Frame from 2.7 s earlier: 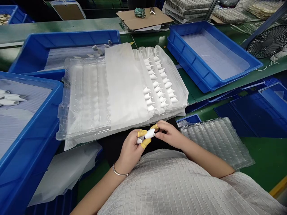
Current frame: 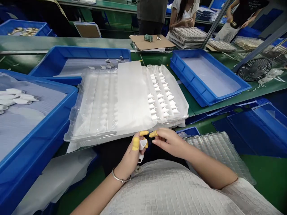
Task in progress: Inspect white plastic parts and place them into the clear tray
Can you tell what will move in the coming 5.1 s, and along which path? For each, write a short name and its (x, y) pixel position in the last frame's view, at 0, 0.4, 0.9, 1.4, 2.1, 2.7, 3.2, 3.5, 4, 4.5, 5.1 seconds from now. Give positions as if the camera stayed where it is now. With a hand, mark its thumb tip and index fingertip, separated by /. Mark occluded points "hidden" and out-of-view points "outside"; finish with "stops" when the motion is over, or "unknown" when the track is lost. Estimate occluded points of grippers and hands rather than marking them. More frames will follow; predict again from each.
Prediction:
white plastic part: (143, 144) (148, 146) (154, 140) (154, 143) (156, 145) (156, 145) (152, 140) stops
left hand: (136, 136)/(148, 134) (148, 139)/(153, 135) (154, 148)/(153, 139) (156, 150)/(153, 145) (155, 152)/(154, 148) (152, 150)/(152, 149) (152, 145)/(151, 140) (152, 146)/(150, 143) (152, 146)/(151, 144) (151, 146)/(149, 143) (151, 146)/(148, 144)
right hand: (153, 141)/(160, 145) (150, 147)/(153, 152) (155, 136)/(156, 141) (155, 136)/(158, 145) (157, 131)/(159, 138) (154, 141)/(157, 142) (157, 139)/(157, 140) (150, 145)/(154, 142) (157, 136)/(157, 143) (155, 147)/(153, 137) (155, 148)/(153, 138)

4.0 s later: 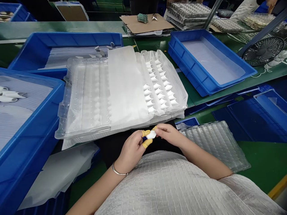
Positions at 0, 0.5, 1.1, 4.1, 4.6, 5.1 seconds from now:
white plastic part: (151, 135) (150, 135) (150, 135) (143, 78) stops
left hand: (150, 139)/(148, 137) (149, 139)/(147, 137) (149, 139)/(146, 137) (127, 141)/(125, 133) unknown
right hand: (154, 129)/(155, 136) (152, 140)/(150, 130) (152, 141)/(150, 131) (145, 75)/(146, 80) (138, 123)/(143, 124) (140, 143)/(143, 137)

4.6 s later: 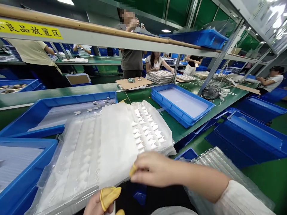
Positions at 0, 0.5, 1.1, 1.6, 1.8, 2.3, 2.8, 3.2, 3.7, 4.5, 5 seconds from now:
right hand: (130, 173)/(136, 172) (134, 200)/(137, 189) (147, 179)/(150, 183) (142, 188)/(152, 185) (147, 171)/(153, 180) (148, 189)/(148, 180) (146, 190)/(144, 178) (142, 190)/(149, 185) (150, 171)/(153, 178) (150, 171)/(150, 177) (150, 189)/(145, 178)

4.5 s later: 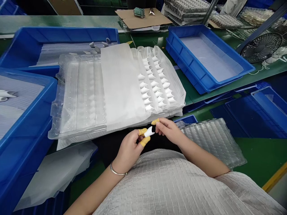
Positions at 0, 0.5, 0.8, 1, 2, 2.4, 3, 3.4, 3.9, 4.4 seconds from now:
left hand: (147, 137)/(146, 138) (148, 137)/(146, 134) (148, 137)/(145, 135) (150, 137)/(146, 136) (147, 137)/(144, 134) (147, 137)/(145, 134) (146, 137)/(146, 134) (148, 137)/(145, 133) (149, 140)/(146, 140) (138, 139)/(142, 139)
right hand: (155, 124)/(153, 128) (152, 137)/(149, 128) (151, 135)/(149, 126) (151, 128)/(152, 133) (151, 132)/(152, 132) (151, 131)/(153, 134) (152, 130)/(154, 135) (151, 138)/(151, 132) (151, 140)/(149, 135) (150, 137)/(155, 136)

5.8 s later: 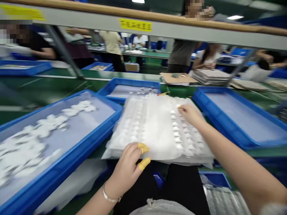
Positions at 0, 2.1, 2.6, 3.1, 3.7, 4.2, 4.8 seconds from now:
white plastic part: hidden hidden hidden (162, 163) (177, 170) (179, 174) (178, 172)
white plastic part: hidden hidden hidden (156, 168) (168, 175) (171, 179) (170, 177)
right hand: (179, 110)/(177, 111) (214, 147)/(209, 149) (214, 149)/(210, 151) (185, 169)/(182, 169) (182, 169)/(182, 172) (184, 159)/(186, 172) (176, 177)/(182, 175)

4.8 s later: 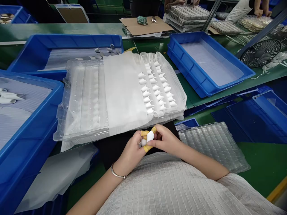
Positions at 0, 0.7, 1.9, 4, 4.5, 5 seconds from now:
white plastic part: (143, 142) (143, 142) (144, 142) (129, 145) (135, 138) (141, 135)
left hand: (152, 142)/(149, 136) (152, 142)/(149, 137) (153, 142)/(148, 138) (137, 145)/(137, 139) unknown
right hand: (147, 141)/(154, 137) (152, 133)/(154, 135) (151, 140)/(153, 136) (94, 52)/(98, 51) (139, 140)/(140, 138) (143, 139)/(147, 139)

